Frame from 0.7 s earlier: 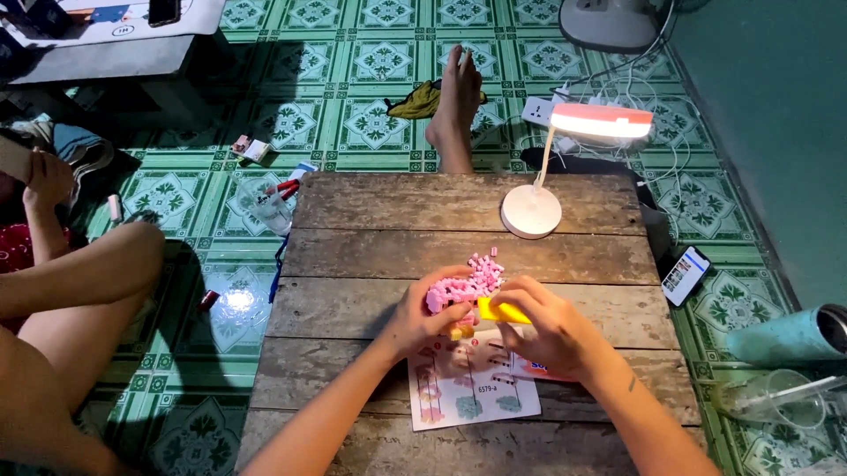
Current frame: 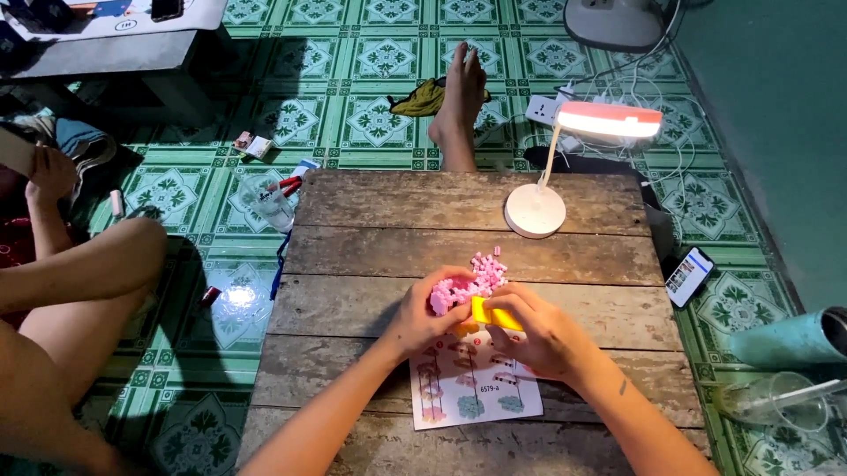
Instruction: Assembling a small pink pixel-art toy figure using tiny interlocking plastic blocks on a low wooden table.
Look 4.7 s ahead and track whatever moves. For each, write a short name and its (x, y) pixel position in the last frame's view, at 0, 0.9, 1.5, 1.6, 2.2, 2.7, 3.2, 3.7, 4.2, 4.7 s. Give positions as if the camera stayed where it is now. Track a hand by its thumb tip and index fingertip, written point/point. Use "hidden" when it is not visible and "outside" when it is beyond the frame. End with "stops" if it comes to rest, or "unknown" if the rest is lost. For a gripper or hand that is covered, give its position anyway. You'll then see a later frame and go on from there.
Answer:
pink block toy figure: (451, 299) (457, 301) (455, 299) (455, 298) (455, 299) (462, 300) (464, 317) (406, 254) (390, 247) (390, 247)
yellow plastic brick separator: (495, 313) (492, 313) (506, 309) (497, 308) (488, 308) (515, 307) (509, 323) (529, 291) (525, 294) (546, 300)
left hand: (473, 307)/(476, 273) (477, 307)/(477, 278) (482, 310)/(474, 282) (482, 314)/(475, 284) (474, 308)/(473, 279) (473, 326)/(470, 275) (469, 345)/(488, 283) (422, 266)/(411, 247) (442, 275)/(444, 253) (474, 292)/(477, 284)
right hand: (492, 330)/(485, 310) (491, 322)/(491, 308) (500, 307)/(491, 300) (501, 310)/(490, 305) (503, 312)/(492, 308) (501, 316)/(493, 290) (491, 333)/(480, 316) (503, 292)/(496, 281) (502, 295)/(494, 283) (528, 299)/(534, 293)

